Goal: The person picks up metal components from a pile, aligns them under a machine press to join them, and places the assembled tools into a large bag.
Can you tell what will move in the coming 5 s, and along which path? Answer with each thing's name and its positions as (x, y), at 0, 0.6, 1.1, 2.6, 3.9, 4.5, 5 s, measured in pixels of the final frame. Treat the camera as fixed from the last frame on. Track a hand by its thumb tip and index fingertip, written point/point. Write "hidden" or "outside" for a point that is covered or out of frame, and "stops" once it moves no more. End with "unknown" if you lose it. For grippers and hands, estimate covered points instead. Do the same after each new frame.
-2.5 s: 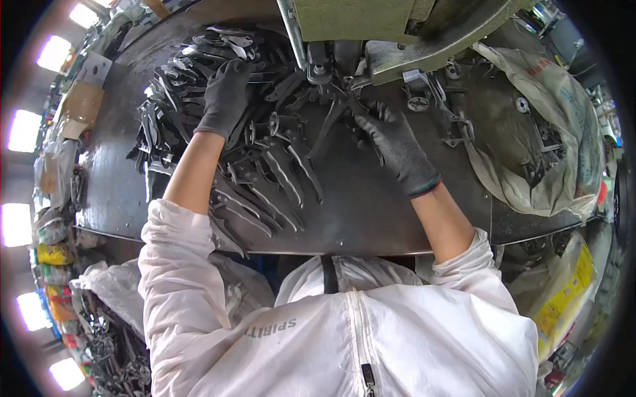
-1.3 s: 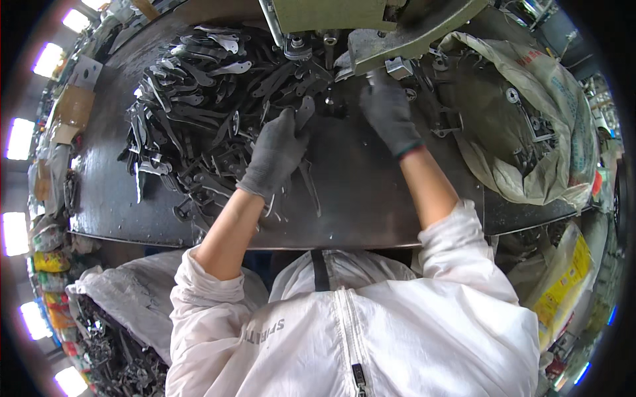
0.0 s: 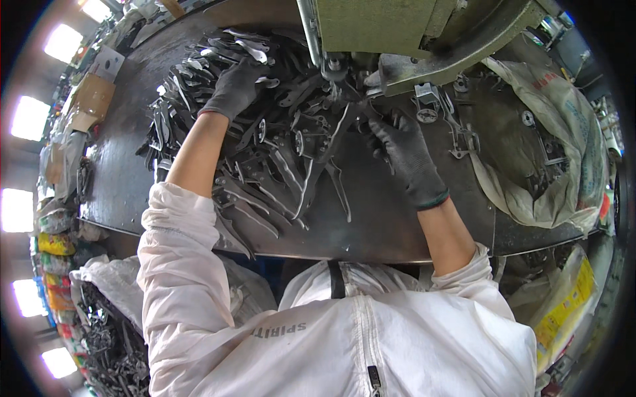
steel plier-type tool: (350, 109) (357, 118) (289, 151) stops
steel plier-type tool: (455, 124) (455, 124) (462, 128) (355, 109) hidden (320, 158) (320, 158)
steel plier-type tool: hidden hidden hidden (433, 103) (401, 109) (382, 103) (358, 109)
curved metal handle: (260, 81) (328, 122) (378, 149) (339, 139) hidden hidden hidden
curved metal handle: hidden hidden hidden hidden (357, 134) (343, 112) (346, 139)
left hand: (258, 83)/(269, 66) (323, 129)/(320, 109) (365, 156)/(365, 153) (271, 88)/(270, 74) (354, 133)/(348, 137) (341, 116)/(344, 114) (344, 133)/(340, 125)
right hand: (372, 122)/(371, 115) (368, 135)/(363, 129) (465, 125)/(454, 121) (368, 120)/(362, 116) (413, 105)/(402, 98) (382, 110)/(375, 107) (368, 121)/(363, 116)

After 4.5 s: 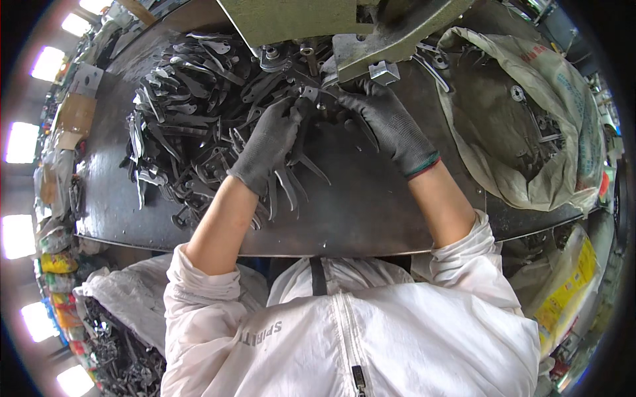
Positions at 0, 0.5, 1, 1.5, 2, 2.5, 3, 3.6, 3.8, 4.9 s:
steel plier-type tool: (333, 91) (312, 101) (297, 99) (323, 105) (270, 182) (270, 182) (270, 182) (270, 182) (270, 182) hidden
steel plier-type tool with disc: (431, 67) (431, 67) (431, 67) (431, 67) (431, 67) (401, 78) (305, 99) (309, 104) (308, 105) (225, 144)
curved metal handle: (304, 104) (311, 133) (306, 131) (336, 139) hidden hidden hidden hidden hidden hidden
curved metal handle: hidden hidden hidden (155, 112) (340, 126) (300, 117) (296, 106) (314, 137) (303, 141) hidden
left hand: (301, 110)/(307, 106) (308, 126)/(304, 118) (169, 139)/(149, 121) (161, 122)/(153, 121) (339, 135)/(336, 134) (299, 122)/(300, 121) (306, 127)/(302, 125) (182, 122)/(168, 122) (177, 118)/(148, 120) (303, 144)/(305, 139)
right hand: (343, 98)/(337, 95) (331, 111)/(327, 106) (327, 104)/(324, 99) (341, 115)/(338, 117) (371, 84)/(367, 81) (386, 84)/(384, 77) (329, 111)/(326, 104) (336, 114)/(331, 108) (334, 114)/(330, 109) (394, 41)/(397, 31)

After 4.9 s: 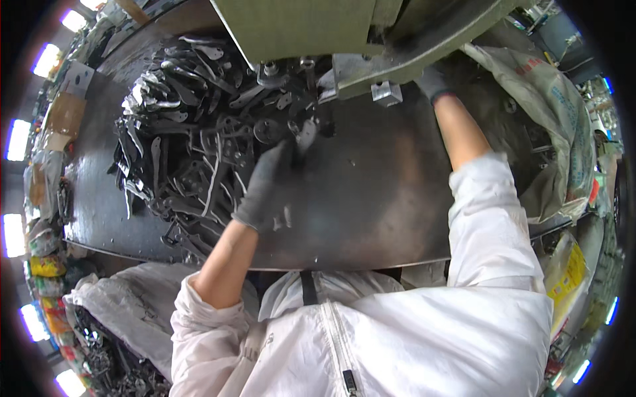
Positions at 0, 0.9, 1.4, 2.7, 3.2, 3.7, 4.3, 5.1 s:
steel plier-type tool: hidden hidden hidden hidden (432, 87) (432, 87) (432, 87) (326, 102)
steel plier-type tool with disc: hidden hidden hidden hidden (488, 106) (485, 104) (429, 97) (429, 97)
curved metal handle: (304, 139) (309, 133) (306, 152) hidden hidden hidden hidden hidden
curved metal handle: hidden hidden (157, 153) (317, 137) (307, 138) (306, 142) (303, 144) (313, 122)
left hand: (302, 158)/(304, 152) (310, 139)/(305, 136) (159, 157)/(154, 164) (310, 155)/(305, 149) (309, 160)/(299, 157) (311, 162)/(309, 158) (312, 160)/(309, 159) (306, 124)/(308, 122)
right hand: (397, 54)/(401, 43) (334, 131)/(333, 123) (336, 133)/(333, 122) (480, 58)/(489, 54) (481, 114)/(491, 90) (504, 115)/(502, 89) (473, 82)/(463, 68) (349, 118)/(343, 114)

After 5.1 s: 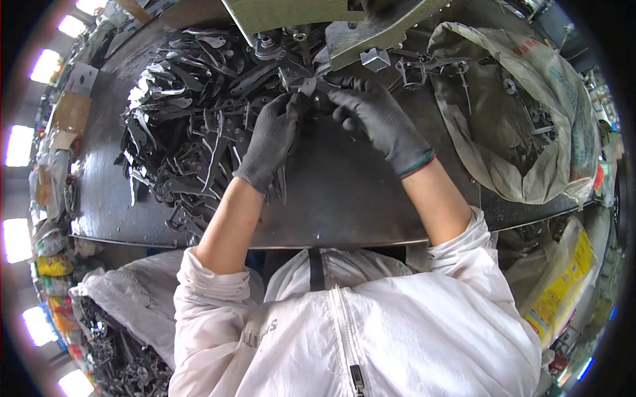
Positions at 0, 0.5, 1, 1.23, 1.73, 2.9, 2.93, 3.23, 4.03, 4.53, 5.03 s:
steel plier-type tool: (318, 84) (320, 86) (314, 86) (325, 101) hidden hidden hidden hidden hidden hidden hidden
steel plier-type tool with disc: (422, 71) (422, 71) (422, 71) (422, 71) (422, 71) (310, 90) (310, 90) (308, 90) (314, 107) (303, 98) hidden
bunch of assembled steel tools: (214, 164) (214, 164) (214, 164) (214, 164) (214, 164) (214, 164) (214, 164) (214, 164) (214, 164) (214, 164) (225, 158)
curved metal handle: (303, 97) (314, 126) (303, 129) (326, 134) hidden hidden hidden hidden hidden hidden hidden
curved metal handle: hidden hidden hidden (156, 114) (350, 110) (310, 122) (310, 124) (309, 124) (316, 137) (289, 130) hidden
left hand: (296, 99)/(299, 99) (277, 101)/(270, 98) (173, 133)/(171, 130) (150, 116)/(162, 113) (342, 149)/(347, 129) (297, 111)/(302, 108) (293, 113)/(299, 108) (290, 113)/(292, 109) (247, 173)/(241, 162) (196, 228)/(164, 222) (186, 195)/(171, 193)
right hand: (336, 89)/(331, 87) (329, 104)/(327, 101) (329, 103)/(329, 99) (333, 113)/(330, 111) (370, 93)/(363, 83) (323, 98)/(325, 97) (323, 98)/(325, 97) (325, 98)/(326, 94) (327, 109)/(323, 110) (322, 108)/(317, 100) (293, 142)/(283, 128)

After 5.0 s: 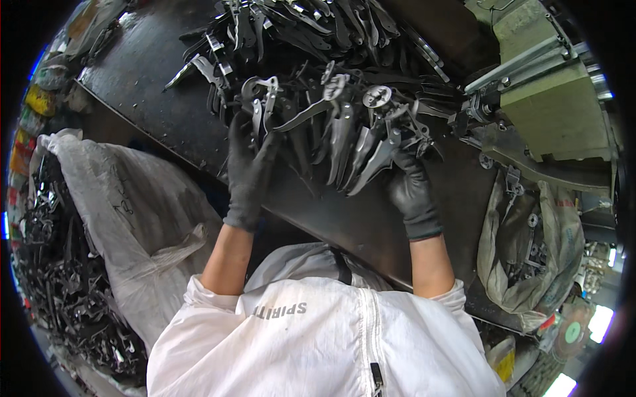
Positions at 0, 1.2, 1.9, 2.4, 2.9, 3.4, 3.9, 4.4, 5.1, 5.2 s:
bunch of assembled steel tools: (333, 129) (339, 181) (258, 120) hidden hidden hidden hidden hidden hidden hidden
steel plier-type tool: hidden hidden hidden hidden hidden hidden hidden (513, 179) (466, 156) (466, 159)
curved metal handle: hidden hidden hidden hidden hidden hidden (272, 89) (347, 106) (374, 88) (366, 83)
left hand: (274, 135)/(246, 117) (307, 206)/(293, 186) (201, 264)/(127, 170) (76, 306)/(69, 289) (176, 206)/(184, 178) (224, 106)/(219, 99) (279, 102)/(279, 97) (346, 110)/(350, 98) (374, 99)/(368, 84) (367, 98)/(360, 85)
right hand: (392, 160)/(393, 143) (402, 228)/(387, 192) (421, 206)/(475, 175) (69, 321)/(54, 293) (445, 186)/(428, 158) (477, 238)/(473, 220) (514, 145)/(518, 135) (502, 160)/(505, 145) (466, 165)/(463, 155) (466, 171)/(462, 160)

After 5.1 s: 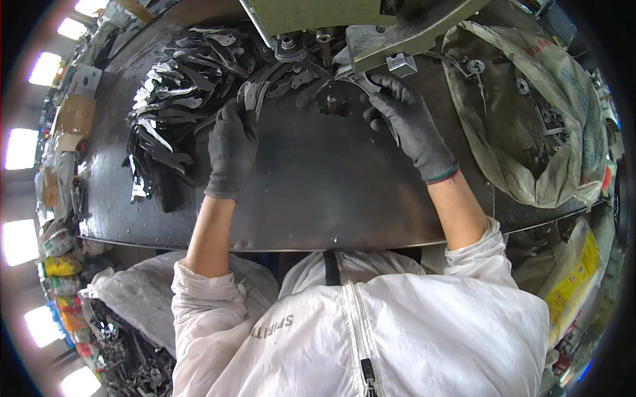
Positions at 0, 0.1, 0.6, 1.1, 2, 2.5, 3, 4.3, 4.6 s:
steel plier-type tool: (366, 87) (369, 90) (353, 82) (330, 86) (330, 98) (310, 134) (291, 170) stops
steel plier-type tool: hidden hidden hidden hidden hidden hidden (379, 82) (327, 91) (329, 102)
curved metal handle: (250, 101) (243, 102) (315, 98) (318, 122) (329, 133) (315, 163) (302, 194) stops
curved metal handle: hidden hidden hidden hidden (259, 139) (337, 130) (309, 103) (313, 129) (328, 140)
curved metal handle: hidden hidden hidden hidden hidden (247, 132) (247, 132) (241, 134) (220, 143)
left hand: (250, 113)/(238, 106) (246, 116)/(235, 111) (316, 106)/(324, 117) (304, 98)/(301, 98) (283, 168)/(287, 152) (331, 160)/(331, 133) (308, 110)/(313, 115) (235, 141)/(230, 134) (221, 132)/(226, 119)
right hand: (375, 96)/(369, 87) (380, 100)/(374, 92) (368, 89)/(359, 86) (345, 106)/(342, 102) (352, 115)/(346, 112) (408, 94)/(410, 85) (395, 91)/(391, 84) (349, 109)/(344, 102) (352, 121)/(348, 113)

